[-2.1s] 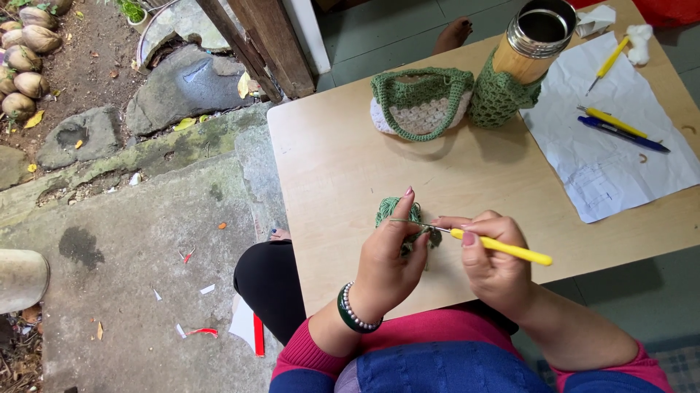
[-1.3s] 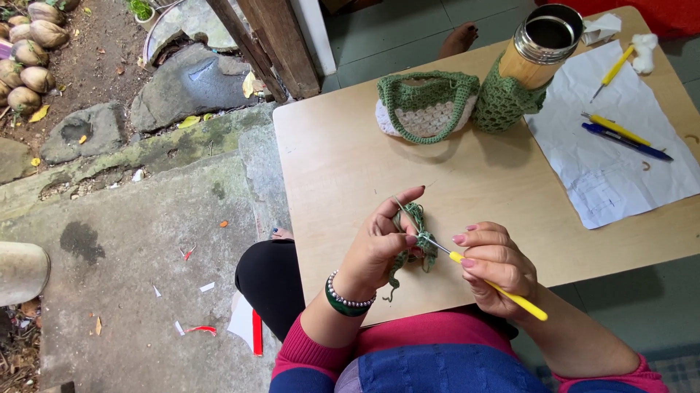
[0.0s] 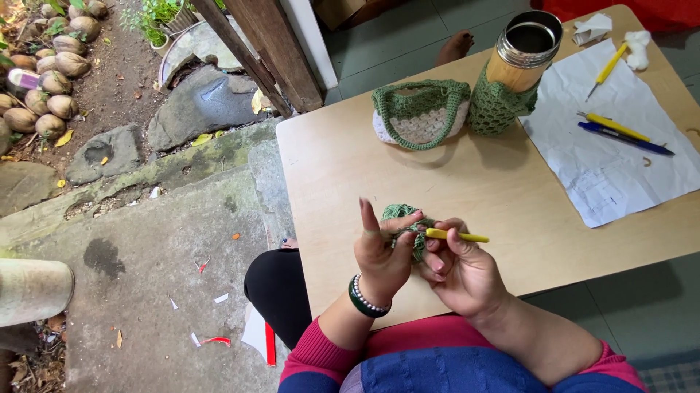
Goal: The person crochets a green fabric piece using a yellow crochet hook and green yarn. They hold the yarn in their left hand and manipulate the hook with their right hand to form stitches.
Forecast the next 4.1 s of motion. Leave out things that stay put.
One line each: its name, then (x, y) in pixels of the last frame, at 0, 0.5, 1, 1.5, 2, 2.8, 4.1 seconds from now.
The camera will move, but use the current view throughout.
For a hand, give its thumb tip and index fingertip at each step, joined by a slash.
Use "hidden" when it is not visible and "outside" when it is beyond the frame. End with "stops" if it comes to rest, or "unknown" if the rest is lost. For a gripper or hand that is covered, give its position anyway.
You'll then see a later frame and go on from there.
yellow crochet hook: (451, 235) (488, 246) (475, 242) (485, 220) (491, 232) (490, 241) (487, 284)
green crochet piece with yarn: (418, 235) (420, 251) (432, 248) (428, 247) (427, 247) (426, 244) (425, 251)
left hand: (413, 232)/(362, 200) (420, 249)/(382, 187) (439, 252)/(406, 193) (420, 246)/(406, 192) (415, 245)/(407, 193) (409, 242)/(401, 196) (416, 252)/(411, 196)
right hand: (451, 230)/(440, 225) (475, 256)/(470, 245) (461, 240)/(454, 242) (479, 215)/(480, 217) (472, 227)/(471, 230) (470, 233)/(469, 233) (472, 282)/(468, 277)

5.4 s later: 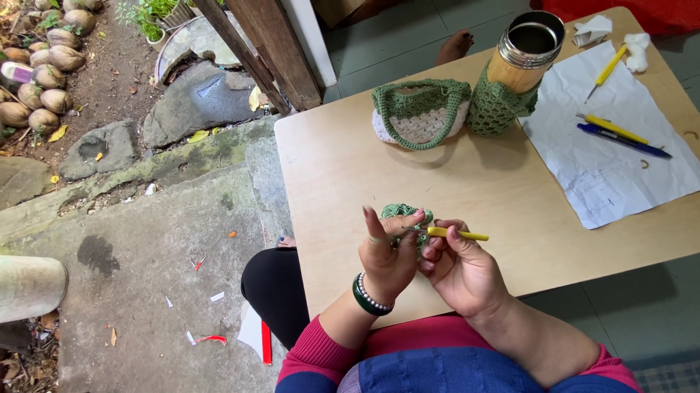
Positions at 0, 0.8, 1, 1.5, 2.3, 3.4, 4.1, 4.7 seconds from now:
yellow crochet hook: (451, 233) (502, 249) (479, 240) (478, 218) (490, 229) (471, 309) (463, 285) (490, 284)
green crochet piece with yarn: (420, 231) (423, 260) (434, 254) (429, 244) (418, 239) (428, 246) (421, 257) (433, 252)
left hand: (419, 228)/(367, 202) (425, 254)/(420, 195) (435, 255)/(419, 198) (415, 238)/(410, 197) (407, 238)/(409, 192) (420, 256)/(404, 277) (431, 249)/(407, 192) (421, 255)/(424, 203)
right hand: (451, 227)/(441, 223) (490, 256)/(485, 249) (468, 238)/(458, 240) (474, 210)/(470, 212) (476, 224)/(476, 225) (452, 301)/(460, 301) (446, 274)/(446, 264) (472, 286)/(466, 274)

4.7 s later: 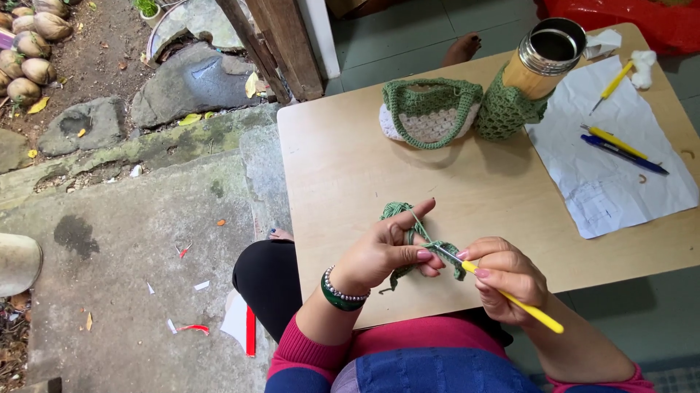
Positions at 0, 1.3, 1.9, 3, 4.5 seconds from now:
yellow crochet hook: (500, 288) (454, 230) (490, 247) (482, 217) (503, 243)
green crochet piece with yarn: (440, 252) (430, 235) (425, 251) (437, 242) (429, 244)
left hand: (428, 255)/(432, 203) (424, 226)/(402, 200) (425, 243)/(400, 184) (426, 239)/(420, 192) (416, 244)/(418, 197)
right hand: (482, 289)/(476, 276) (452, 226)/(445, 222) (476, 254)/(470, 243) (479, 210)/(477, 213) (489, 237)/(488, 236)

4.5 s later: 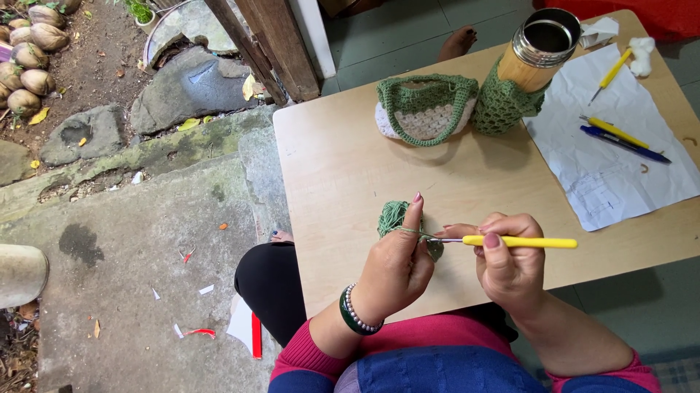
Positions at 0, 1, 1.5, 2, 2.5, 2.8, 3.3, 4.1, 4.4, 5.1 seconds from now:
yellow crochet hook: (505, 241) (490, 282) (479, 299) (465, 284) (457, 276) (472, 279) (497, 263) (468, 235) (457, 231) (489, 244)
green crochet piece with yarn: (431, 245) (436, 242) (444, 247) (430, 231) (431, 237) (430, 247) (435, 254) (432, 253) (420, 231) (426, 242)
left hand: (418, 245)/(418, 198) (434, 249)/(420, 220) (441, 249)/(425, 263) (426, 234)/(385, 187) (423, 235)/(409, 190) (418, 243)/(429, 205) (416, 247)/(432, 211) (437, 242)/(411, 183) (423, 228)/(392, 195) (424, 249)/(386, 184)
right hand: (491, 236)/(490, 235) (472, 271)/(470, 265) (461, 291)/(469, 290) (448, 278)/(450, 270) (443, 268)/(442, 262) (454, 280)/(448, 275) (484, 263)/(477, 257) (463, 227)/(455, 226) (455, 224)/(449, 222) (481, 251)/(478, 241)

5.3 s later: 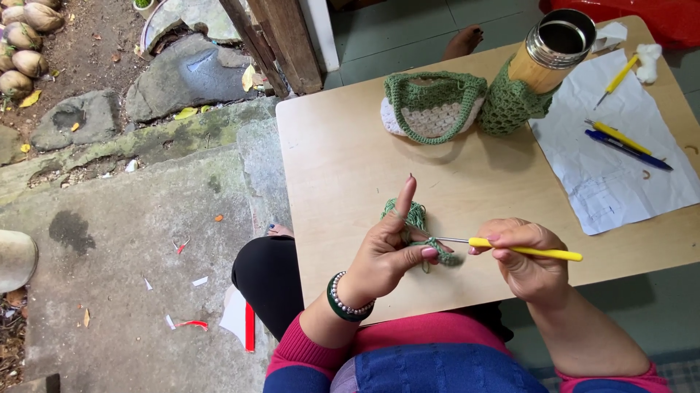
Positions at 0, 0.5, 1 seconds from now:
yellow crochet hook: (509, 248) (487, 232) (469, 222)
green crochet piece with yarn: (436, 250) (436, 236) (429, 243)
left hand: (436, 253)/(411, 182) (442, 236)/(419, 180) (435, 221)/(436, 209)
right hand: (496, 255)/(489, 245) (478, 229)/(469, 224) (439, 227)/(433, 222)

